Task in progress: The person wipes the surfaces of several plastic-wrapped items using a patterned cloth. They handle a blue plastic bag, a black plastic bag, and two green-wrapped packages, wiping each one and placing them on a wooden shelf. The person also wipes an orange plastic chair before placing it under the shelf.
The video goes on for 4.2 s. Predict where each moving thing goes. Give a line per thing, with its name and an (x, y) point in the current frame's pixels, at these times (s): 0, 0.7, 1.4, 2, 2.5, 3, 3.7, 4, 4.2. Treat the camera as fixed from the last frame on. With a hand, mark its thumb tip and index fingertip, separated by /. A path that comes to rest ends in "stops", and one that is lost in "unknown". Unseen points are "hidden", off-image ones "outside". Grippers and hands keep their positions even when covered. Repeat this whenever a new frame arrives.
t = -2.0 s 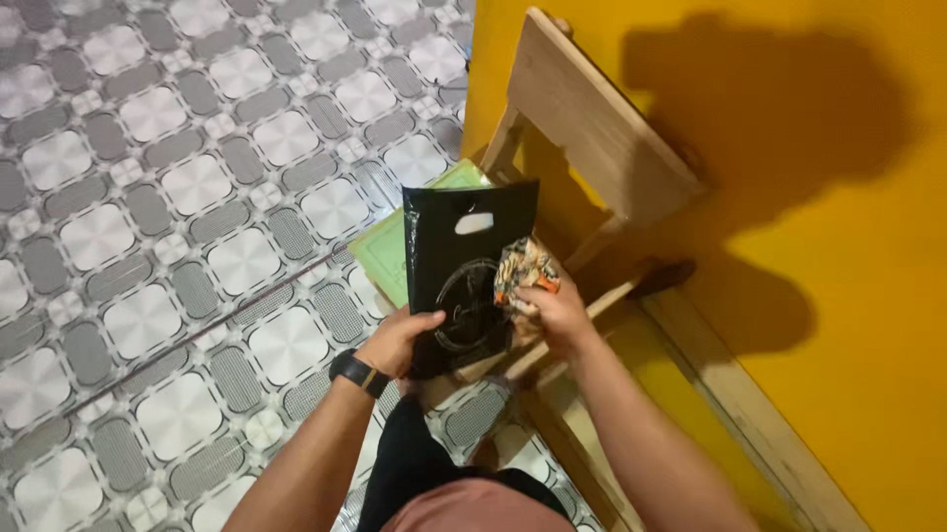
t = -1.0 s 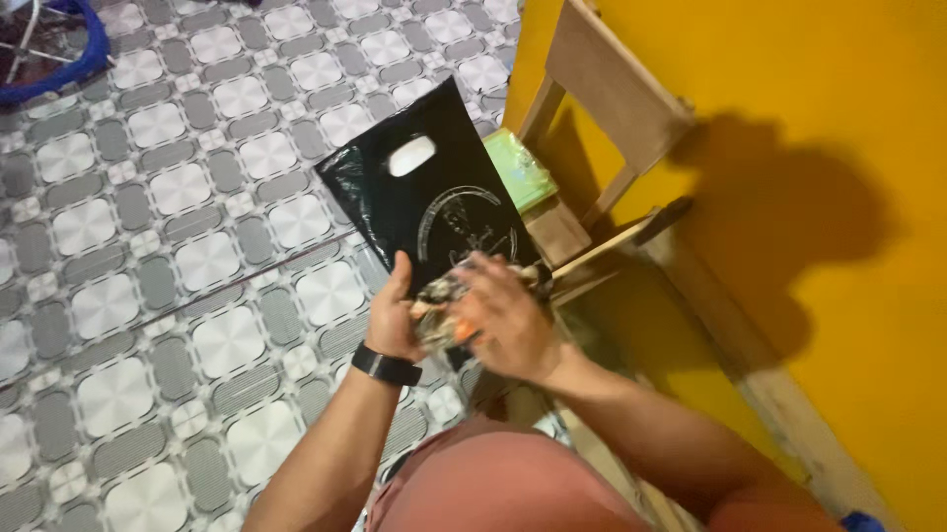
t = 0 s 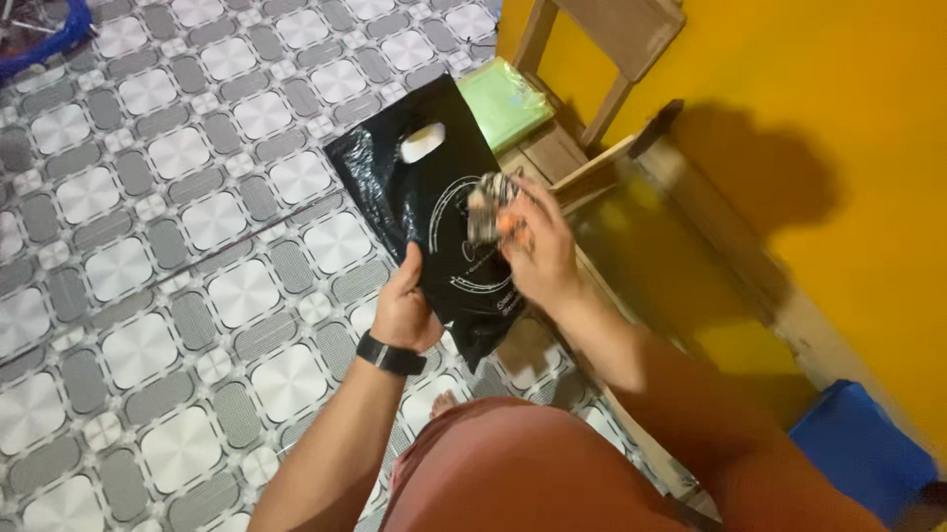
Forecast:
black plastic bag with logo: (444, 214) (572, 227) (532, 219) (565, 267) (513, 229) (530, 226) (551, 236) (516, 228) (486, 221)
patterned cloth: (496, 211) (644, 206) (548, 291) (609, 171) (593, 259) (574, 238) (575, 271) (539, 240) (569, 282)
left hand: (408, 242)/(457, 236) (541, 264)/(586, 255) (496, 258)/(544, 256) (526, 281)/(569, 280) (478, 262)/(528, 251) (510, 260)/(555, 240) (526, 277)/(558, 264) (490, 260)/(535, 247) (446, 261)/(500, 247)
right hand: (503, 243)/(495, 212) (653, 222)/(656, 191) (554, 321)/(538, 297) (620, 192)/(610, 155) (614, 276)/(601, 246) (593, 274)/(580, 239) (579, 291)/(555, 282) (567, 256)/(550, 247) (592, 285)/(580, 282)

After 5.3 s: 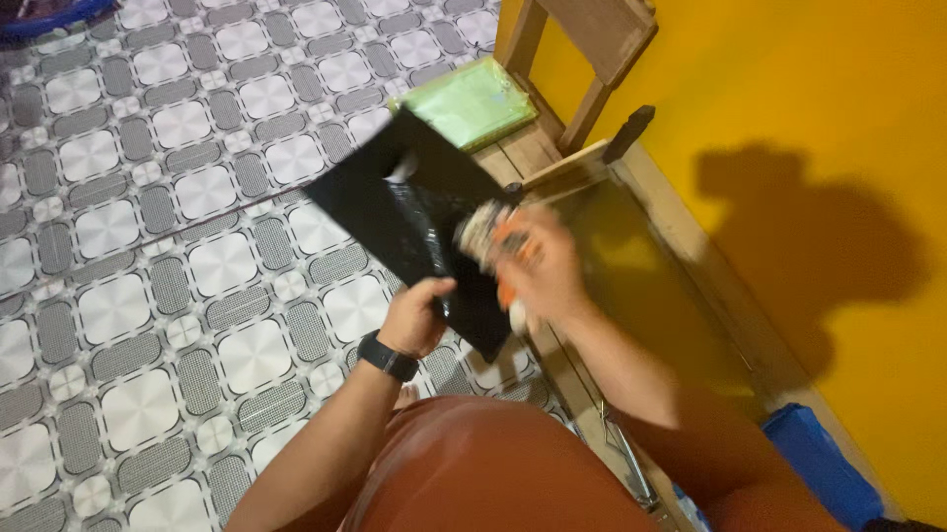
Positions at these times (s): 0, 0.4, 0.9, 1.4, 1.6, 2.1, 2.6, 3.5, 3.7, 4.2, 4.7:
black plastic bag with logo: (429, 225) (440, 233) (493, 277) (414, 228) (404, 202) (406, 209) (377, 179) (449, 211) (452, 222) (419, 202) (428, 198)
patterned cloth: (496, 244) (460, 256) (411, 215) (472, 223) (456, 229) (533, 189) (522, 289) (449, 268) (478, 228) (448, 283) (462, 283)
left hand: (446, 280)/(459, 274) (439, 293)/(457, 273) (475, 316)/(481, 304) (415, 283)/(432, 261) (410, 265)/(428, 250) (409, 263)/(437, 246) (389, 235)/(414, 215) (445, 273)/(460, 252) (461, 293)/(474, 271) (412, 266)/(445, 263) (431, 254)/(458, 252)
right hand: (487, 247)/(496, 229) (484, 288)/(474, 261) (437, 226)/(403, 213) (492, 241)/(479, 235) (468, 270)/(455, 245) (540, 197)/(554, 178) (543, 295)/(537, 264) (471, 294)/(448, 279) (504, 248)/(486, 233) (455, 321)/(433, 312) (481, 305)/(460, 302)

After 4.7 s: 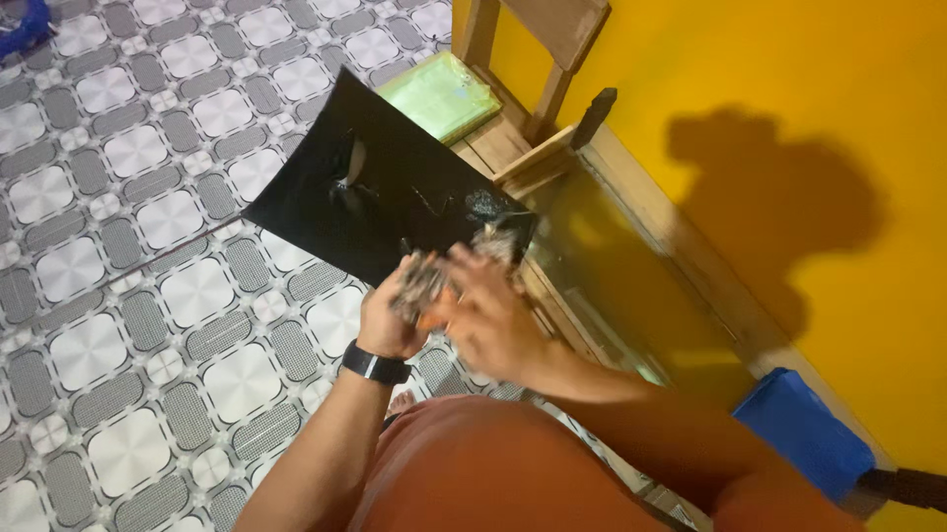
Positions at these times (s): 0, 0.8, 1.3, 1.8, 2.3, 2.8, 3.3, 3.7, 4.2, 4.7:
black plastic bag with logo: (392, 199) (466, 205) (511, 246) (534, 225) (641, 337) (727, 464) (754, 473) (772, 474) (779, 451) (779, 451)
patterned cloth: (434, 285) (532, 154) (607, 163) (574, 285) (642, 459) outside outside outside (773, 465) (818, 405)
left hand: (401, 257)/(429, 252) (469, 247)/(479, 241) (512, 299)/(513, 283) (566, 271)/(558, 291) (575, 355)/(586, 342) (670, 456)/(677, 428) (705, 475)/(713, 432) (718, 492)/(735, 454) (734, 498)/(724, 461) (744, 495)/(747, 451)
right hand: (455, 305)/(434, 304) (547, 187)/(545, 164) (610, 180)/(611, 163) (542, 326)/(562, 293) (630, 416)/(646, 392) outside outside outside (765, 500)/(772, 476) (814, 431)/(825, 416)

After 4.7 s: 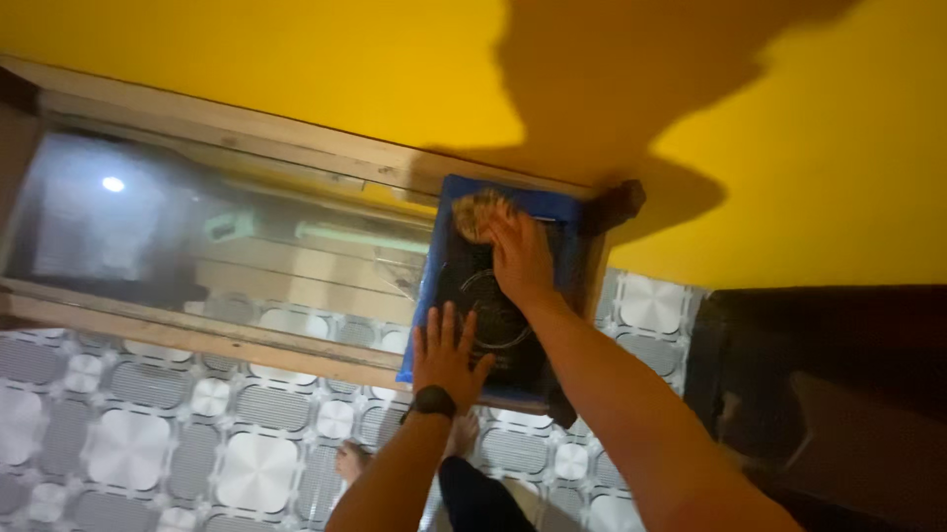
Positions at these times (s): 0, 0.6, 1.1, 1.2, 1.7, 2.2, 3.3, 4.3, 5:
patterned cloth: (481, 216) (508, 288) (479, 365) (450, 410) outside outside outside outside outside
left hand: (491, 356)/(470, 310) (491, 351)/(469, 306) (455, 406)/(408, 355) (430, 424)/(414, 375) outside/(63, 529) outside outside outside outside
right hand: (497, 244)/(492, 222) (513, 313)/(515, 285) (489, 391)/(490, 354) (459, 429)/(458, 387) outside outside outside outside outside

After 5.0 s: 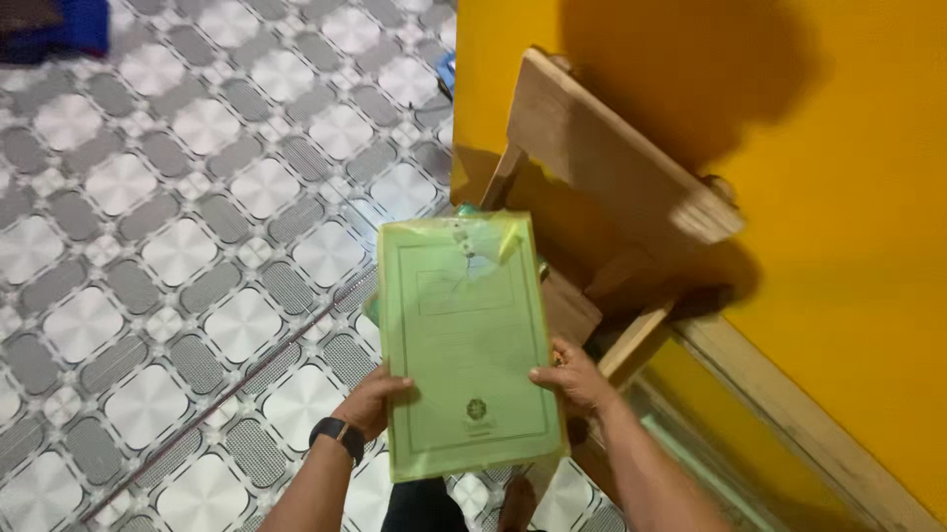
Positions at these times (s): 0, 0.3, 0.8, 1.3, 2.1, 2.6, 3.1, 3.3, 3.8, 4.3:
patterned cloth: (559, 359) (613, 312) outside outside outside outside outside outside outside outside
yellow-green plastic document envelope: (468, 344) (464, 305) (462, 364) (455, 422) (534, 424) (536, 427) (499, 418) (526, 422) (544, 423) (540, 407)
left hand: (412, 382)/(415, 357) (444, 426)/(442, 383) outside/(450, 508) outside outside outside outside outside outside outside
right hand: (531, 370)/(528, 344) (599, 311)/(599, 293) outside outside outside outside outside outside outside outside

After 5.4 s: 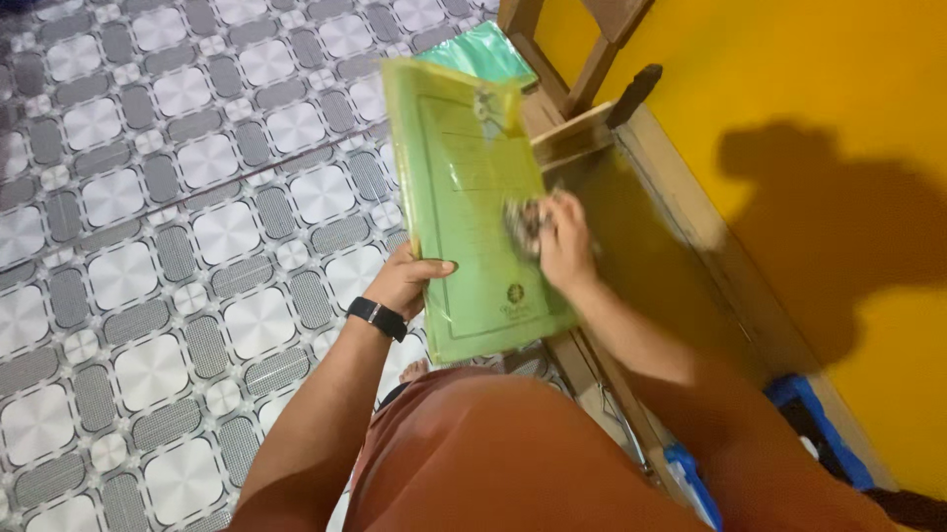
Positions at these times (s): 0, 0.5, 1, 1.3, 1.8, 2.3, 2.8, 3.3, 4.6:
patterned cloth: (528, 225) (488, 142) (546, 199) (542, 284) (557, 243) (589, 291) (507, 265) (544, 221) (468, 272)
yellow-green plastic document envelope: (476, 214) (526, 231) (484, 204) (446, 176) (440, 173) (491, 178) (430, 169) (459, 186) (429, 190)
left hand: (450, 266)/(458, 239) (483, 289)/(479, 285) (445, 271)/(452, 237) (421, 243)/(422, 210) (436, 239)/(434, 205) (422, 243)/(424, 211) (500, 231)/(478, 208) (449, 263)/(458, 257) (418, 268)/(434, 245)
right hand: (545, 227)/(534, 201) (487, 149)/(485, 109) (569, 201)/(568, 176) (560, 289)/(555, 262) (557, 243)/(551, 237) (555, 249)/(543, 225) (506, 265)/(505, 239) (541, 197)/(579, 159) (467, 306)/(444, 290)

